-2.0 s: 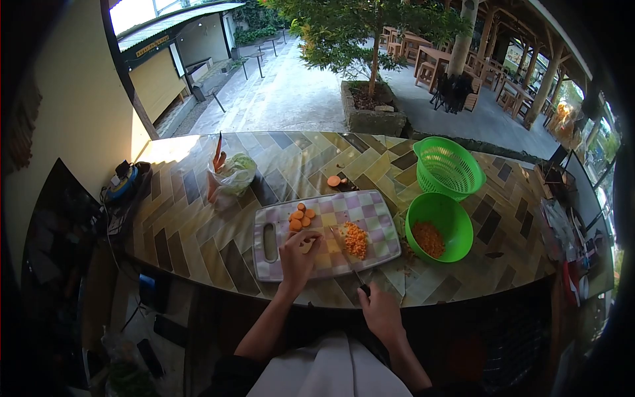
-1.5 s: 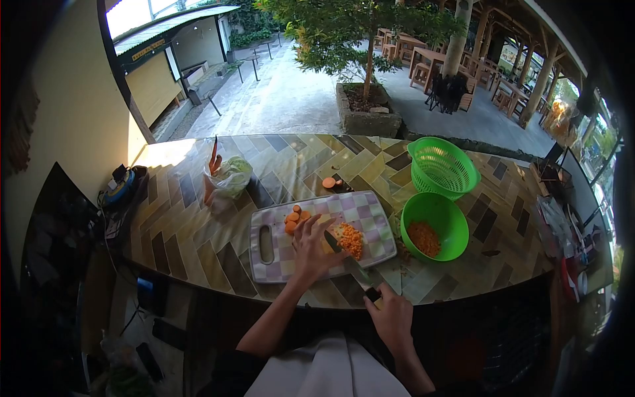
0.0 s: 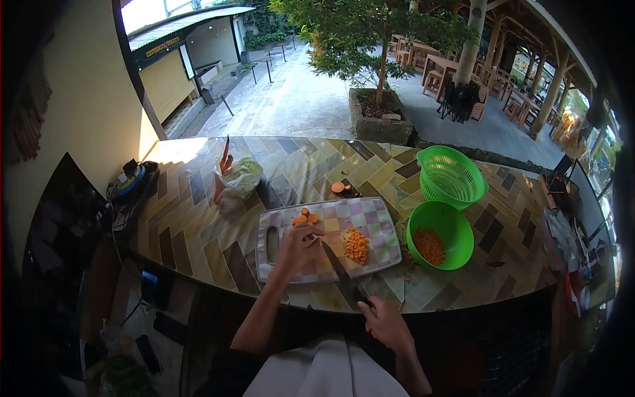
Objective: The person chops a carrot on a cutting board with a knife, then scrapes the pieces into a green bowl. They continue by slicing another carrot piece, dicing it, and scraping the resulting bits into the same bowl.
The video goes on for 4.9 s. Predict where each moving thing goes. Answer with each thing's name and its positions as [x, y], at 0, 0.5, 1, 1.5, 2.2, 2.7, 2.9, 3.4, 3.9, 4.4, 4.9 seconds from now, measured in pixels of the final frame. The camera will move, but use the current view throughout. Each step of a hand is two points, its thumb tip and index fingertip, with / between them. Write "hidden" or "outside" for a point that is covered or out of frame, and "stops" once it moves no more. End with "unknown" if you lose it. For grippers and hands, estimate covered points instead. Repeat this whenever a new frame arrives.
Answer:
kitchen knife with black handle: [344, 278] [350, 265] [352, 269] [351, 274] [345, 270] [343, 269] [339, 262] [338, 264] [338, 264] [335, 255] [334, 260]
carrot slice: hidden [292, 224] [291, 228] [294, 237] [329, 250] [330, 248] [331, 249] [330, 251] [329, 251] stops
left hand: [319, 242]/[322, 233] [301, 227]/[299, 217] [300, 232]/[297, 222] [297, 241]/[295, 228] [330, 262]/[332, 256] stops
right hand: [360, 304]/[365, 311] [358, 289]/[365, 298] [361, 297]/[364, 308] [360, 301]/[363, 312] [354, 299]/[363, 303] [348, 297]/[357, 301] [345, 289]/[355, 292] [343, 292]/[354, 296] [344, 292]/[353, 297] [340, 281]/[349, 284] [337, 288]/[347, 291]

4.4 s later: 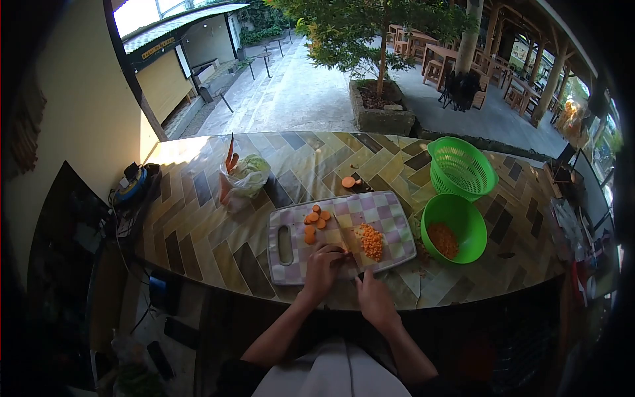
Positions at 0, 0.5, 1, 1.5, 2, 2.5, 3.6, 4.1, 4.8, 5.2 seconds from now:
kitchen knife with black handle: [350, 253] [350, 258] [349, 256] [347, 252] [348, 258] [346, 255] [343, 259] [352, 256] [364, 276] [364, 277]
carrot slice: [345, 250] [345, 254] [344, 254] [344, 254] [344, 255] [343, 255] [350, 259] stops
left hand: [343, 261]/[346, 256] [343, 260]/[345, 254] [343, 260]/[345, 256] [343, 261]/[344, 256] [341, 262]/[342, 256] [339, 261]/[341, 255] [337, 260]/[340, 255] [332, 259]/[328, 250] [357, 253]/[362, 248] [347, 260]/[352, 255]
right hand: [356, 279]/[366, 282] [354, 287]/[364, 289] [354, 284]/[363, 286] [349, 275]/[358, 276] [352, 281]/[362, 283] [350, 280]/[360, 282] [346, 279]/[357, 281] [364, 287]/[377, 277] [377, 302]/[388, 291] [377, 303]/[388, 291]

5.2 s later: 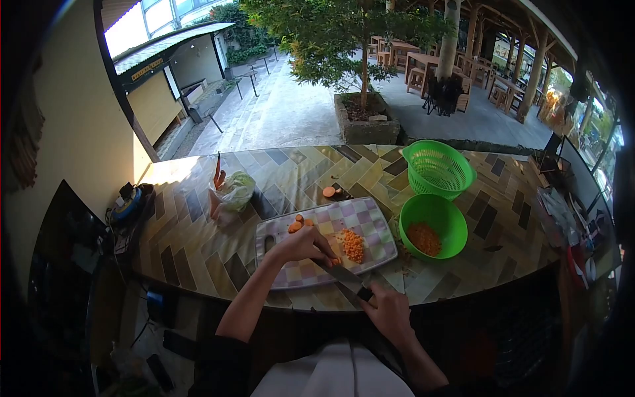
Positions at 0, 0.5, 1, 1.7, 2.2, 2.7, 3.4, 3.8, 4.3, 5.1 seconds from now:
kitchen knife with black handle: [345, 278] [347, 277] [370, 270] [381, 271] [365, 287] [371, 285] [362, 281] [359, 280] [360, 281] [362, 285]
left hand: [328, 262]/[333, 258] [337, 243]/[339, 240] [352, 242]/[355, 238] [355, 228]/[356, 224] [332, 264]/[337, 260] [332, 264]/[339, 259] [332, 265]/[336, 261] [331, 265]/[331, 259] [324, 266]/[325, 260] [331, 266]/[331, 260]
right hand: [360, 302]/[370, 290] [364, 304]/[374, 294] [381, 296]/[392, 289] [392, 297]/[403, 291] [381, 302]/[387, 301] [384, 302]/[391, 300] [379, 307]/[387, 304] [372, 305]/[380, 306] [375, 306]/[384, 303] [376, 309]/[385, 306]

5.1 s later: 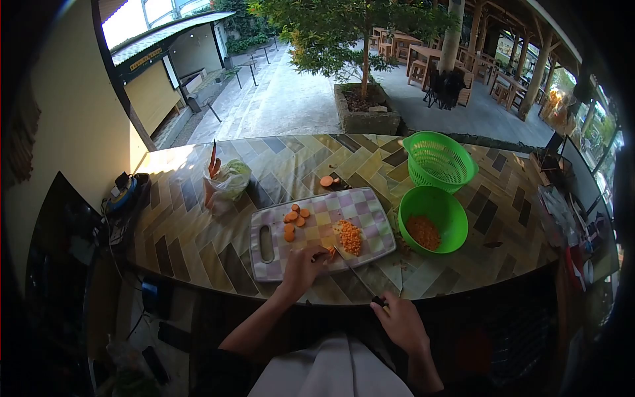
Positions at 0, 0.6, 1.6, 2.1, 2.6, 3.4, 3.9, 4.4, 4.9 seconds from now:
kitchen knife with black handle: [359, 279] [359, 275] [355, 271] [349, 267] [342, 262] stops
left hand: [327, 258]/[327, 252] [324, 256]/[331, 249] [327, 257]/[331, 249] [326, 258]/[329, 251] [328, 258]/[330, 249] [326, 253]/[321, 249] [322, 257]/[324, 247] [319, 256]/[323, 238] [324, 260]/[324, 250]
right hand: [373, 304]/[383, 301] [375, 300]/[385, 297] [369, 295]/[376, 295] [364, 293]/[371, 293] [354, 292]/[364, 294] [357, 289]/[367, 290] stops

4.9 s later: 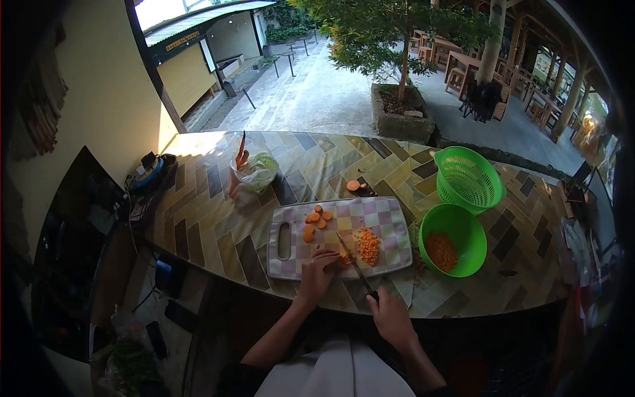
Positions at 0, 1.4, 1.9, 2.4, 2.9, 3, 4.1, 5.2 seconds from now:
kitchen knife with black handle: [358, 270] [356, 270] [352, 268] [369, 263] [363, 264] [347, 271] [379, 262] [364, 272]
left hand: [339, 266]/[340, 256] [337, 258]/[339, 252] [338, 259]/[337, 256] [337, 251]/[342, 239] [314, 248]/[321, 238] [312, 249]/[318, 238] [361, 246]/[355, 227] [313, 229]/[309, 223]
right hand: [369, 296]/[377, 300] [365, 296]/[373, 301] [361, 295]/[373, 296] [378, 294]/[386, 300] [373, 293]/[382, 296] [361, 300]/[370, 302] [387, 291]/[387, 303] [377, 299]/[378, 307]

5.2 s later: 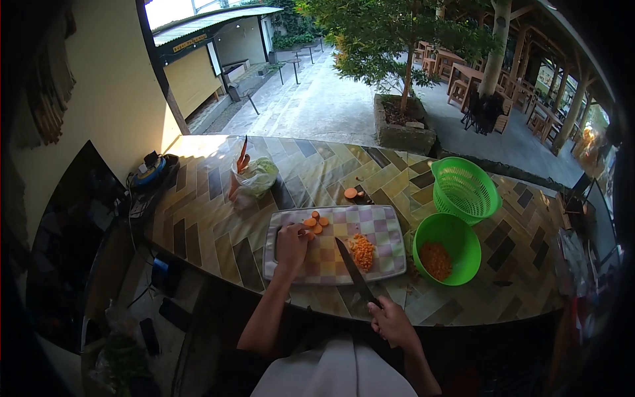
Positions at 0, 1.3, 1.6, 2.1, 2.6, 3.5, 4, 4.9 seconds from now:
kitchen knife with black handle: [357, 277] [352, 269] [351, 271] [348, 264] [347, 266] [347, 268] [345, 265] [342, 258]
carrot slice: [308, 235] [336, 256] [338, 254] [337, 251] [337, 252] [335, 251] [336, 253] [336, 256]
left hand: [309, 234]/[306, 228] [334, 263]/[340, 255] [336, 259]/[340, 255] [334, 261]/[337, 255] stops
right hand: [369, 304]/[371, 312] [359, 296]/[368, 299] [356, 298]/[365, 300] [356, 290]/[366, 293] [352, 291]/[362, 294] [353, 295]/[362, 298] [349, 294]/[359, 294] [348, 287]/[358, 287]

